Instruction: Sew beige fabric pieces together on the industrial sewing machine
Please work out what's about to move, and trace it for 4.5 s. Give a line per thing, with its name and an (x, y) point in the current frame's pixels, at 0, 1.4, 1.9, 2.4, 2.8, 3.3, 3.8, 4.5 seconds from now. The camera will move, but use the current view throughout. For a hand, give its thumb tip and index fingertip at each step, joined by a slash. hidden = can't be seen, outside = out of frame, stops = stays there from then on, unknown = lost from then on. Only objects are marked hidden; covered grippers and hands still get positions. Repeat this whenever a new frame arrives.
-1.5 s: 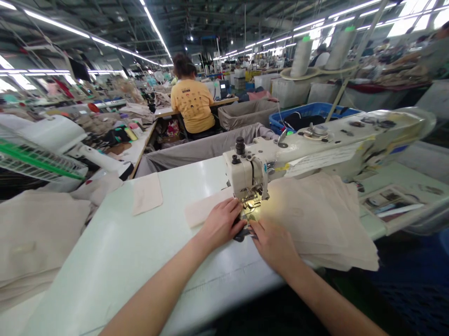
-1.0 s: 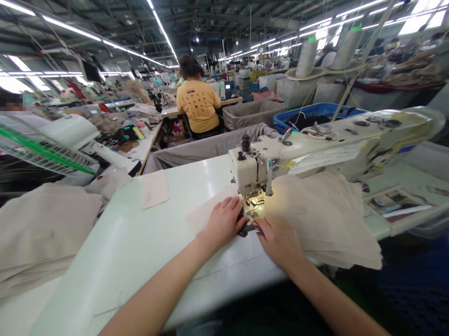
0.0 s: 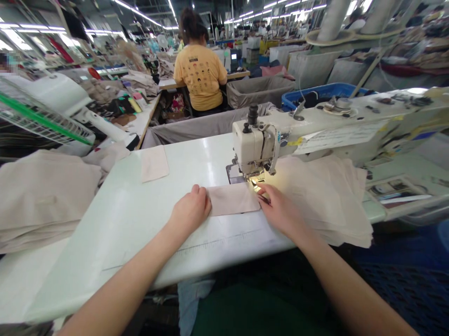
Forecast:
folded beige fabric piece: (232, 199) (226, 198) (220, 199) (220, 201) (221, 198) (220, 197) (220, 189) (217, 177)
small dark thread snips: (261, 194) (258, 193) (256, 213) (255, 215) (255, 213) (255, 212) (254, 209) hidden
left hand: (206, 198)/(203, 200) (205, 202)/(201, 204) (235, 201)/(241, 195) (250, 203)/(252, 192) (249, 201)/(253, 190) (248, 200)/(251, 189) (250, 206)/(250, 206) (244, 190)/(250, 185)
right hand: (260, 199)/(255, 187) (256, 200)/(255, 185) (265, 214)/(249, 210) (266, 216)/(251, 207) (263, 214)/(250, 207) (263, 213)/(251, 205) (263, 210)/(250, 201) (260, 205)/(249, 196)

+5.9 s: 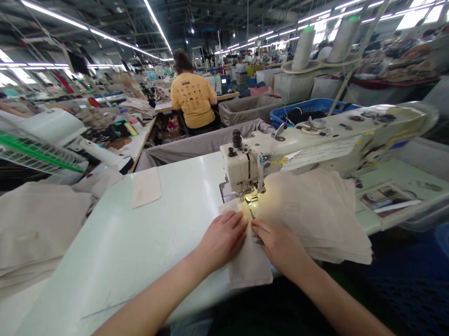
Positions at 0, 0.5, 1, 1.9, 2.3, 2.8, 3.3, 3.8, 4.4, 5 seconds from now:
folded beige fabric piece: (247, 246) (242, 221) (239, 216) (231, 221) (219, 201) (228, 157) stops
beige fabric piece with stitched mark: (311, 210) (311, 210) (311, 210) (311, 210) (311, 210) (303, 208) (275, 230) (238, 246) (228, 228) (225, 237)
small dark thread snips: (257, 237) (250, 218) (263, 237) (263, 240) (263, 240) (293, 233) (286, 267) (278, 248) (272, 233) (267, 239)
left hand: (244, 233)/(249, 224) (237, 211)/(241, 205) (243, 234)/(247, 220) (235, 240)/(240, 224) (229, 228)/(233, 216) (227, 218)/(235, 206) (250, 250)/(267, 241) (198, 261)/(214, 247) (198, 230)/(195, 246) (194, 240)/(184, 229)
right hand: (263, 235)/(250, 229) (256, 217)/(249, 216) (263, 235)/(259, 237) (262, 235)/(258, 235) (261, 235)/(256, 235) (288, 230)/(284, 230) (278, 261)/(273, 270) (260, 328)/(245, 263) (254, 228)/(269, 224) (255, 236)/(253, 234)

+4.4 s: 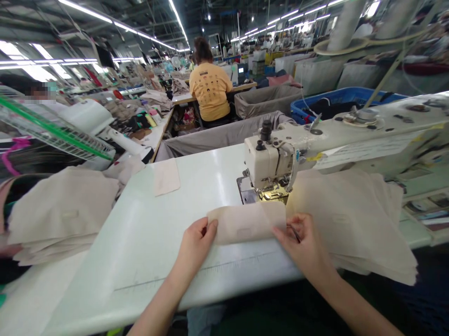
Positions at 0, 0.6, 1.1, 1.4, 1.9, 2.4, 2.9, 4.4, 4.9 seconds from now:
beige fabric piece with stitched mark: (247, 223) (243, 231) (244, 232) (244, 233) (244, 230) (242, 227) (242, 227) (257, 203) (256, 200)
small dark thread snips: (295, 233) (287, 238) (291, 240) (291, 241) (290, 239) (288, 235) (287, 233) (268, 228) (267, 223)
left hand: (216, 221)/(213, 237) (212, 231)/(202, 220) (214, 236)/(220, 234) (213, 235)/(220, 231) (214, 232)/(221, 232) (217, 229)/(220, 229) (216, 229)/(219, 230) (251, 188)/(253, 183) (251, 186)/(253, 181)
right hand: (275, 226)/(291, 223) (275, 234)/(271, 232) (275, 236)/(274, 234) (275, 236)/(274, 235) (274, 234)/(272, 232) (277, 228)/(271, 226) (277, 227)/(270, 223) (269, 228)/(267, 223) (266, 225)/(267, 223)

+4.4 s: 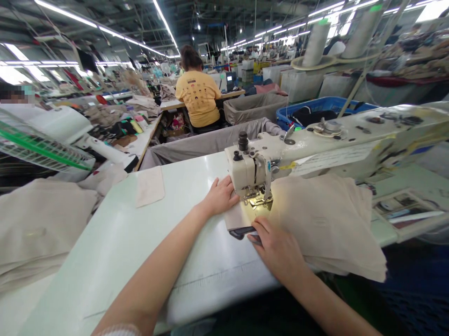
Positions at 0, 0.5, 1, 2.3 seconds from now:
beige fabric piece with stitched mark: (242, 211) (241, 208) (235, 200) (227, 186)
left hand: (238, 196)/(240, 190) (237, 194)/(240, 188) (245, 232)/(253, 228) (239, 212)/(246, 204)
right hand: (254, 236)/(253, 231) (252, 233)/(253, 231) (254, 232)/(249, 224) (254, 229)/(248, 222)

